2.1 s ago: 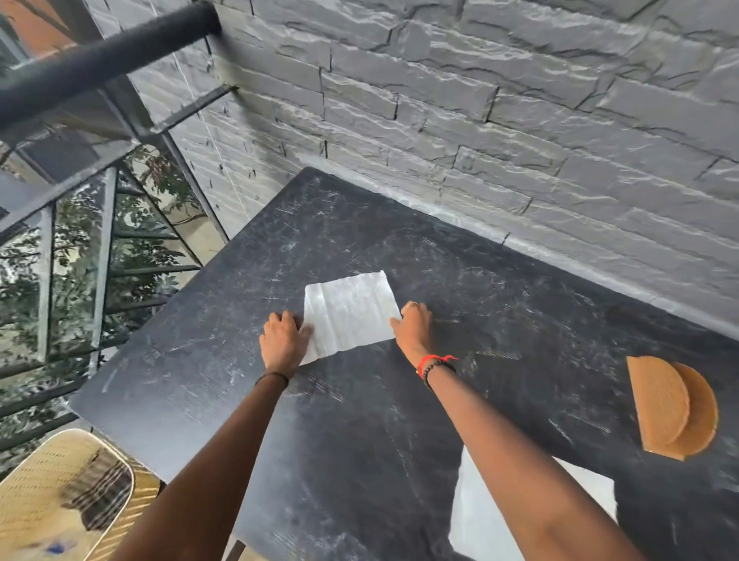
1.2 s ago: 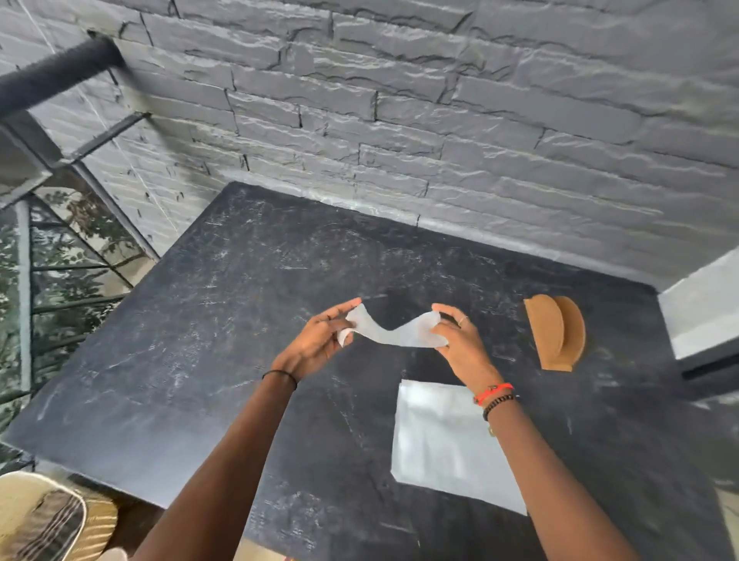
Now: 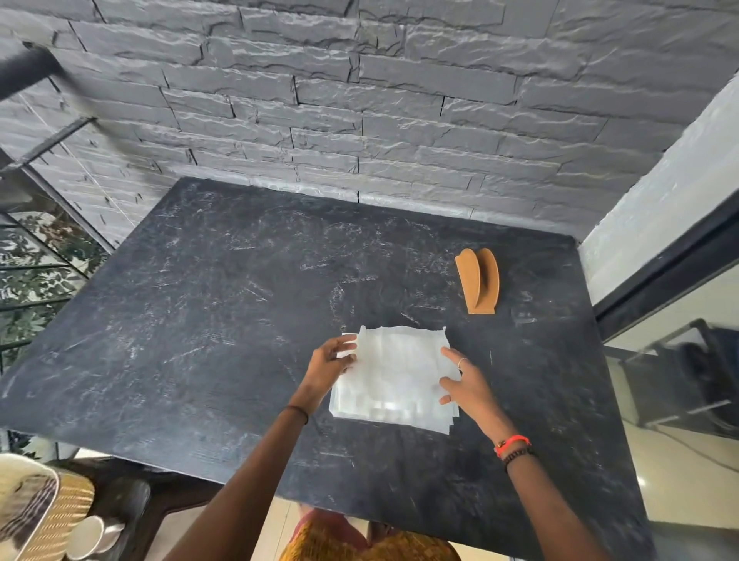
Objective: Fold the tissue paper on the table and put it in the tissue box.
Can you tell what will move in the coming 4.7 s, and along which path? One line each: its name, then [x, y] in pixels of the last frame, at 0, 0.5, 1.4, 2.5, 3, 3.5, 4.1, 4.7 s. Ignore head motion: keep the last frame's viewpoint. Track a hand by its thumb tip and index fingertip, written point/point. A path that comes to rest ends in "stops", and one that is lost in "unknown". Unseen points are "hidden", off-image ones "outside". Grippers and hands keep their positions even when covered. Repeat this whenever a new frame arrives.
stack of white tissues: [390, 409] [390, 409] [389, 381] [422, 386] [428, 383] [428, 384] [460, 346] [507, 270]
left hand: [352, 360]/[355, 343] [338, 377]/[349, 350] [352, 368]/[327, 364] [414, 350]/[397, 338] [405, 345]/[402, 343] [428, 364]/[399, 368] [457, 333]/[455, 321] [463, 279]/[460, 274]
right hand: [446, 381]/[443, 349] [444, 403]/[439, 366] [406, 372]/[398, 360] [392, 374]/[409, 349] [456, 388]/[458, 377] [449, 374]/[456, 370] [466, 344]/[470, 327] [513, 262]/[519, 262]

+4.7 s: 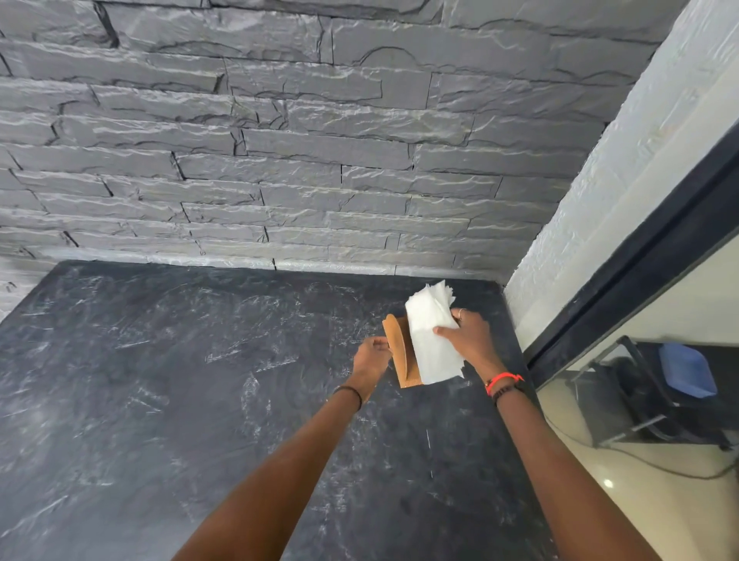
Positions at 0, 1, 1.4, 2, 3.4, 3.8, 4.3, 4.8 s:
stack of white tissues: [433, 334] [413, 338] [415, 339] [405, 341] outside outside outside outside
orange-brown tissue holder: [401, 350] [397, 349] [397, 350] [387, 351] outside outside outside outside
left hand: [388, 351]/[386, 344] [393, 344]/[389, 338] [391, 346]/[391, 336] [388, 350]/[384, 339] outside outside outside outside
right hand: [435, 330]/[441, 329] [413, 326]/[417, 321] [430, 310]/[428, 324] [418, 320]/[416, 343] outside outside outside outside

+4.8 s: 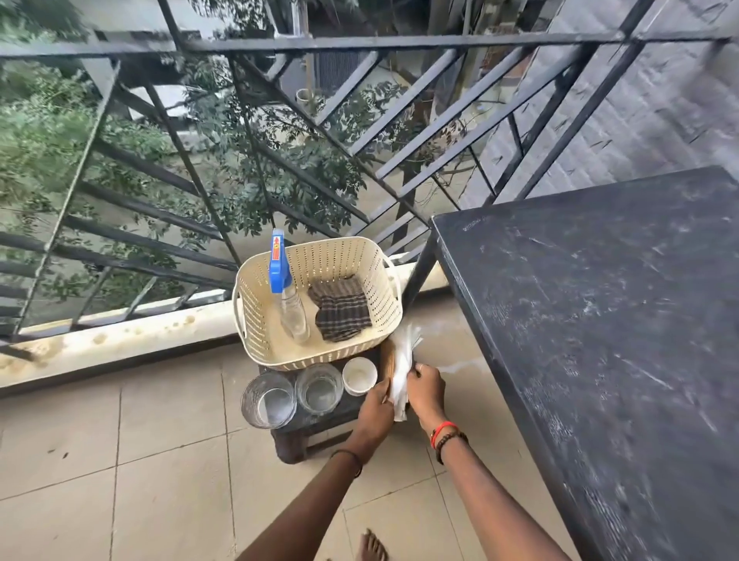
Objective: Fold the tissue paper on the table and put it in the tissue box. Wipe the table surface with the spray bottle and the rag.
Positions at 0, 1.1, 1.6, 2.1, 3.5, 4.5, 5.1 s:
stack of white tissues: [402, 370] [395, 369] [394, 390] stops
clear spray bottle with blue nozzle: [290, 301] [290, 301] [290, 301] [290, 301] [287, 254] [563, 243] [717, 264]
checkered rag: [339, 308] [339, 308] [339, 308] [336, 304] [336, 283] [730, 347] outside
left hand: [392, 404]/[404, 388] [377, 376]/[387, 380] [309, 324]/[261, 313] [320, 277]/[273, 252] [303, 228]/[295, 206] [691, 152]/[688, 157] outside
right hand: [413, 377]/[403, 382] [412, 381]/[405, 372] [389, 301]/[388, 306] [346, 292]/[361, 294] [327, 280]/[331, 276] [738, 348]/[719, 333] outside

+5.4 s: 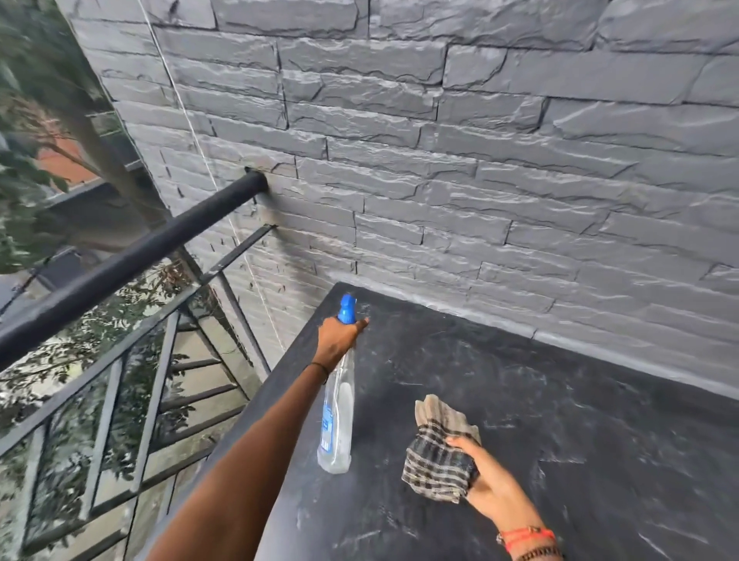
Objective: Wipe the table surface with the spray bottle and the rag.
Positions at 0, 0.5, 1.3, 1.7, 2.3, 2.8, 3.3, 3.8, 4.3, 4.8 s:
clear spray bottle with blue nozzle: [339, 399] [359, 399] [274, 514] outside outside outside outside outside outside outside
checkered rag: [440, 449] [442, 432] [399, 478] [412, 503] outside outside outside outside [267, 534] [246, 497]
left hand: [368, 319]/[358, 331] [406, 328]/[391, 345] [309, 406]/[295, 430] [343, 483]/[321, 511] [227, 560]/outside outside outside [113, 521]/[117, 533] [127, 492]/[120, 503] [139, 467]/[138, 474]
right hand: [444, 442]/[437, 435] [445, 426]/[439, 418] [399, 464]/[395, 458] [415, 488]/[413, 479] outside/[359, 550] outside outside/[368, 539] outside/[261, 559] [244, 539]/[264, 487] [228, 507]/[235, 463]

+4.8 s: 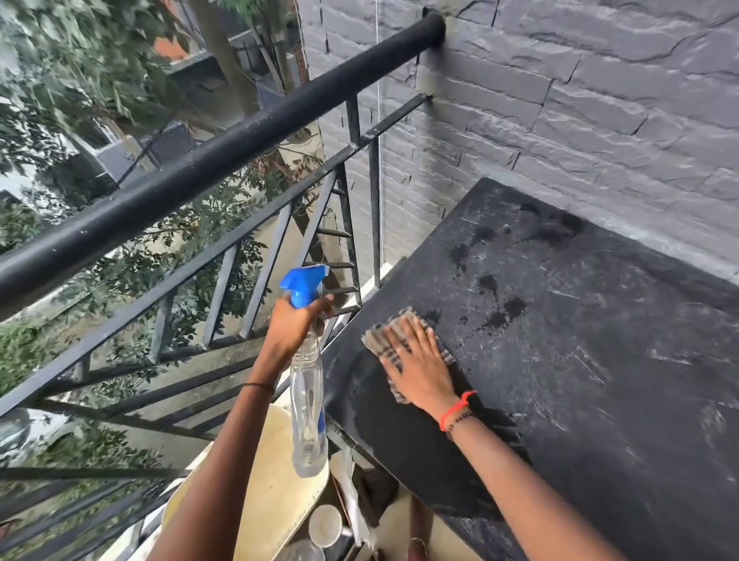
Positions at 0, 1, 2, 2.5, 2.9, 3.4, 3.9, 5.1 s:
clear spray bottle with blue nozzle: [307, 382] [339, 335] [378, 330] [373, 323] [364, 316] [352, 315] [383, 302] [407, 274]
checkered rag: [405, 352] [413, 402] [439, 315] [455, 305] [418, 321] [394, 301] [494, 298] [460, 293]
left hand: [330, 297]/[328, 303] [367, 258]/[364, 261] [402, 259]/[402, 261] [399, 254]/[396, 257] [391, 245]/[386, 251] [378, 244]/[376, 249] [410, 234]/[407, 241] [435, 211]/[432, 217]
right hand: [385, 356]/[389, 322] [400, 428]/[393, 383] [424, 328]/[419, 296] [441, 315]/[435, 284] [404, 338]/[395, 305] [378, 314]/[371, 287] [481, 312]/[479, 282] [457, 313]/[440, 284]

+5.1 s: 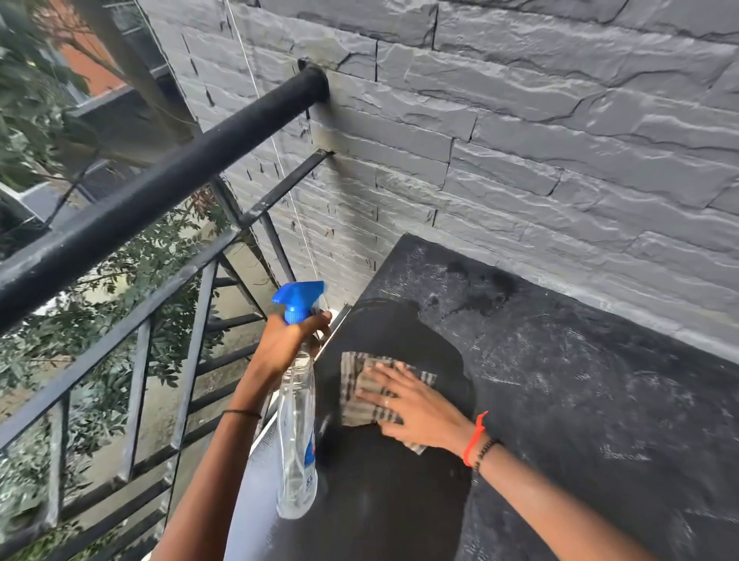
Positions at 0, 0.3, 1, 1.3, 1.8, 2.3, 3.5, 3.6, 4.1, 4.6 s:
clear spray bottle with blue nozzle: [297, 411] [300, 406] [320, 385] [326, 378] [333, 362] [332, 340] [354, 338] [358, 337] [367, 345] [362, 356]
checkered rag: [382, 396] [386, 320] [444, 303] [418, 348] [404, 292] [432, 285] [476, 286] [504, 297] [440, 271] [450, 271]
left hand: [328, 316]/[326, 324] [332, 313]/[326, 326] [353, 299]/[351, 307] [360, 296]/[358, 305] [367, 284]/[365, 293] [366, 259]/[363, 268] [391, 258]/[388, 271] [396, 258]/[392, 269] [408, 265]/[404, 279] [403, 273]/[397, 289]
right hand: [381, 422]/[358, 386] [368, 333]/[362, 302] [428, 315]/[425, 284] [405, 368]/[396, 330] [384, 302]/[379, 276] [420, 294]/[414, 266] [459, 291]/[465, 263] [486, 298]/[494, 272] [419, 270]/[425, 249] [436, 273]/[434, 247]

